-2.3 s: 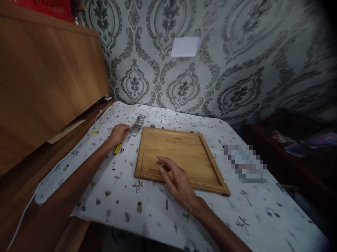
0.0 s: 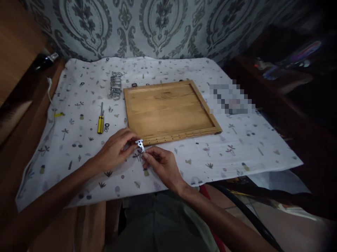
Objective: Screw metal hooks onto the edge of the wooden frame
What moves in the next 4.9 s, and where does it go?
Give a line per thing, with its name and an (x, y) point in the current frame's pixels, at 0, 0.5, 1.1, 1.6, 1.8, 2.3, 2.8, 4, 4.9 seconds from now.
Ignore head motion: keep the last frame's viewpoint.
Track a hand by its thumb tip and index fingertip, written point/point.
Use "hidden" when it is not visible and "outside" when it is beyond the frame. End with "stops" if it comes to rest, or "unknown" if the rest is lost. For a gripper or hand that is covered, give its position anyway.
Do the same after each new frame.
left hand: (136, 144)/(139, 142) (138, 150)/(140, 140) (140, 151)/(141, 140) (143, 152)/(141, 140) (142, 151)/(141, 141) (141, 152)/(141, 141) stops
right hand: (143, 154)/(142, 157) (141, 153)/(141, 156) (142, 153)/(142, 157) (142, 152)/(142, 158) (142, 153)/(142, 158) (142, 153)/(142, 159) (142, 153)/(141, 158) (142, 153)/(141, 158) (141, 139)/(140, 140)

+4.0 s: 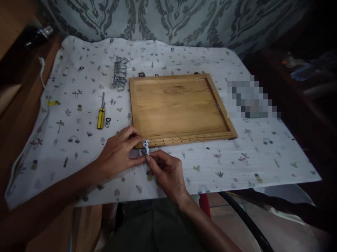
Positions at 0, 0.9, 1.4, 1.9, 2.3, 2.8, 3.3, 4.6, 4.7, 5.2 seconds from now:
small screw: hidden hidden hidden hidden (129, 112) (146, 139) (145, 141) hidden hidden hidden
right hand: (146, 156)/(145, 161) (148, 142)/(146, 142) (118, 101)/(116, 104) (117, 102)/(115, 106) (126, 109)/(131, 111) (148, 137)/(145, 138) (148, 141)/(141, 130) (141, 136)/(140, 137) (146, 146)/(145, 145) (149, 158)/(147, 149)

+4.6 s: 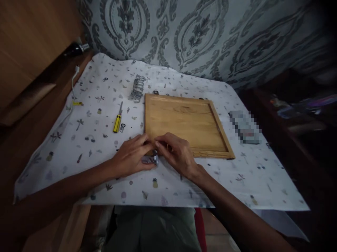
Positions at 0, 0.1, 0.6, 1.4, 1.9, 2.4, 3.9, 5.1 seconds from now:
left hand: (154, 164)/(155, 151) (154, 164)/(154, 152) (151, 157)/(153, 152) (150, 158)/(154, 151) (154, 163)/(153, 152) (158, 162)/(155, 151) (152, 161)/(155, 151) (154, 164)/(155, 153)
right hand: (156, 144)/(154, 145) (160, 154)/(157, 153) (159, 166)/(159, 157) (156, 164)/(156, 166) (156, 162)/(156, 168) (157, 161)/(157, 168) (167, 160)/(154, 151) (135, 115)/(131, 114)

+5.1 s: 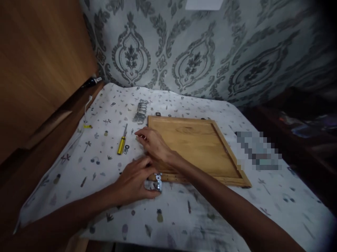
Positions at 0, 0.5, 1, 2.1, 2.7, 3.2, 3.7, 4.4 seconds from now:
yellow-handled screwdriver: (123, 142) (122, 142) (188, 158) (180, 168) (179, 171) (177, 170) (177, 169) (174, 164)
right hand: (138, 137)/(134, 136) (122, 146)/(117, 149) (194, 153)/(194, 144) (173, 168)/(181, 161) (170, 170)/(174, 167) (170, 168)/(174, 163) (170, 165)/(175, 161) (173, 165)/(171, 151)

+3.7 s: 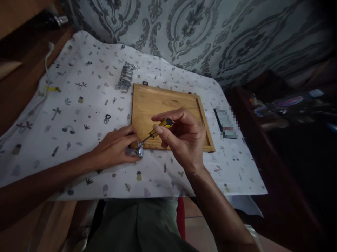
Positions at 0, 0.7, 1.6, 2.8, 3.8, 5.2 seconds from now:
yellow-handled screwdriver: (160, 128) (157, 123) (162, 131) (159, 156) (157, 158) (169, 136)
right hand: (152, 124)/(158, 122) (156, 124)/(155, 112) (156, 133)/(156, 125) (152, 143)/(150, 148) (149, 146)/(148, 149) (180, 132)/(176, 131)

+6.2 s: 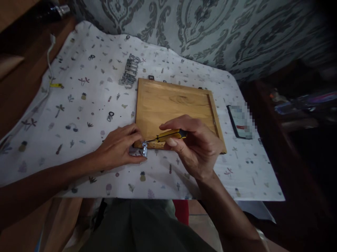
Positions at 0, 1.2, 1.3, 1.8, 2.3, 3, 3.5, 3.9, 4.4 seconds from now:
yellow-handled screwdriver: (168, 137) (163, 127) (162, 128) (155, 91) (109, 130) stops
small screw: hidden hidden hidden hidden hidden (118, 94) (146, 144) (144, 143) (143, 143)
right hand: (165, 138)/(162, 130) (158, 129)/(156, 114) (154, 130)/(155, 120) (161, 77)/(166, 87) (121, 96)/(115, 96) (121, 98)/(121, 100) (144, 145)/(151, 144) (142, 147)/(149, 147) (138, 148)/(147, 146)

